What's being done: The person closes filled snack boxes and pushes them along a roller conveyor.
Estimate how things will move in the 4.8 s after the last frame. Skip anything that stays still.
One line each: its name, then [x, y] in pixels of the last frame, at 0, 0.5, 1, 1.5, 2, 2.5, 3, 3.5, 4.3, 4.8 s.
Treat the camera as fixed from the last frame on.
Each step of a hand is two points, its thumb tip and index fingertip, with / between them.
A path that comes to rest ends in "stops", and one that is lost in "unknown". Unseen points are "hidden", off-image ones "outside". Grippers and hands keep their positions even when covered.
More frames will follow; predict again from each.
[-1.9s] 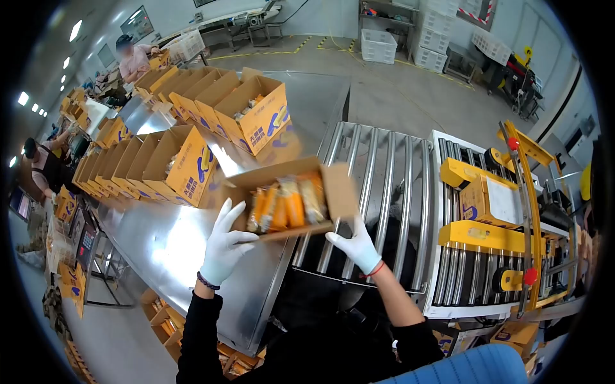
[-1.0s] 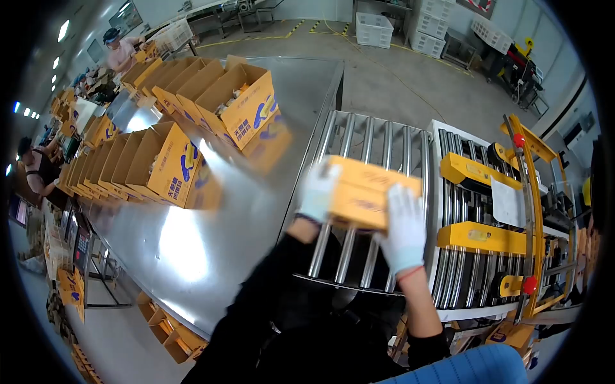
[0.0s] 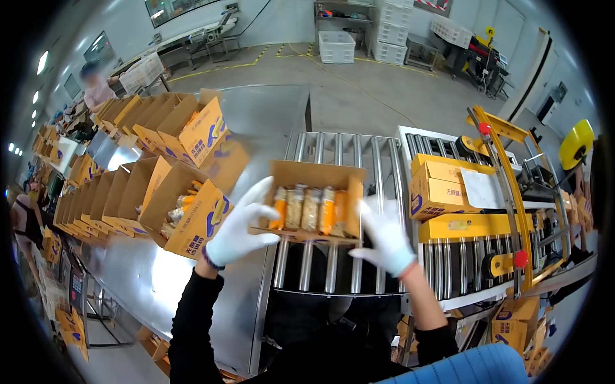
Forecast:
yellow cardboard snack box: [311, 203] [329, 210] [429, 191] [459, 197] hidden hidden hidden hidden hidden hidden
yellow cardboard snack box: [187, 211] [187, 211] [187, 211] [227, 220] [292, 217] [282, 217] [411, 183] [445, 192] hidden hidden
yellow cardboard snack box: [139, 197] [139, 197] [139, 197] [139, 197] [139, 197] [139, 197] [139, 197] [200, 190] [287, 217] [414, 190]
left hand: [277, 238]/[277, 219] [297, 189]/[283, 180] [361, 230]/[356, 215] [241, 254]/[234, 249] [275, 248]/[267, 235] [268, 212]/[241, 194] [377, 189]/[368, 177] [214, 212]/[210, 217] [266, 202]/[264, 194] [321, 205]/[317, 192]
right hand: [360, 248]/[366, 207] [346, 237]/[354, 195] [398, 204]/[412, 172] [329, 251]/[334, 209] [325, 265]/[325, 222] [303, 229]/[301, 178] [379, 207]/[384, 163] [360, 216]/[366, 185] [313, 257]/[314, 214] [398, 196]/[413, 167]

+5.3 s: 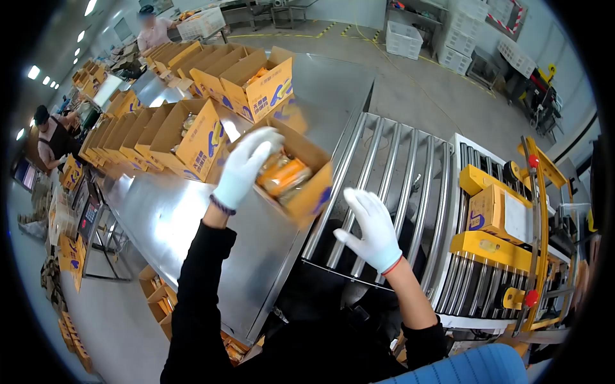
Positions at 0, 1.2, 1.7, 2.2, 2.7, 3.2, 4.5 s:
yellow cardboard snack box: [285, 173] [469, 193] [497, 210] hidden hidden hidden hidden
yellow cardboard snack box: [258, 84] [258, 84] [348, 146] [375, 181] [396, 182] [486, 204] hidden
yellow cardboard snack box: [189, 139] [189, 139] [189, 139] [189, 139] [189, 139] [189, 139] [347, 199]
left hand: [267, 147]/[268, 141] [419, 191]/[415, 185] [319, 176]/[316, 172] [358, 176]/[356, 170] [370, 157]/[367, 150] [355, 187]/[354, 164] [307, 172]/[308, 165]
right hand: [341, 233]/[348, 193] [446, 204]/[450, 182] [385, 204]/[409, 174] [385, 204]/[404, 167] [407, 220]/[426, 186] [464, 209]/[472, 191] [353, 245]/[365, 203]

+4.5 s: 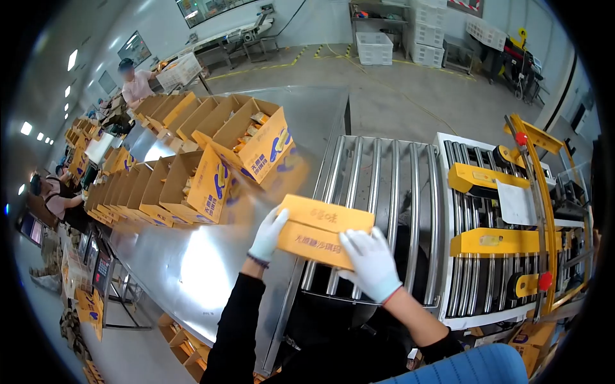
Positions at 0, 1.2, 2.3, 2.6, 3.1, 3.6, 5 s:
yellow cardboard snack box: [253, 140] [279, 238] [521, 213] [582, 252] [582, 252] hidden hidden
yellow cardboard snack box: [220, 126] [220, 126] [220, 126] [301, 153] [362, 212] [366, 217] [527, 225]
yellow cardboard snack box: [197, 120] [197, 120] [197, 120] [197, 120] [197, 120] [197, 120] [331, 211]
left hand: [288, 210]/[290, 202] [265, 226]/[269, 229] [359, 188]/[358, 167] [300, 164]/[288, 164] [320, 175]/[314, 176] [315, 190]/[319, 186] [316, 196]/[312, 192]
right hand: [341, 271]/[344, 231] [325, 254]/[321, 239] [431, 199]/[435, 184] [406, 230]/[411, 208] [369, 224]/[372, 212] [365, 237]/[373, 195] [369, 222]/[378, 179]

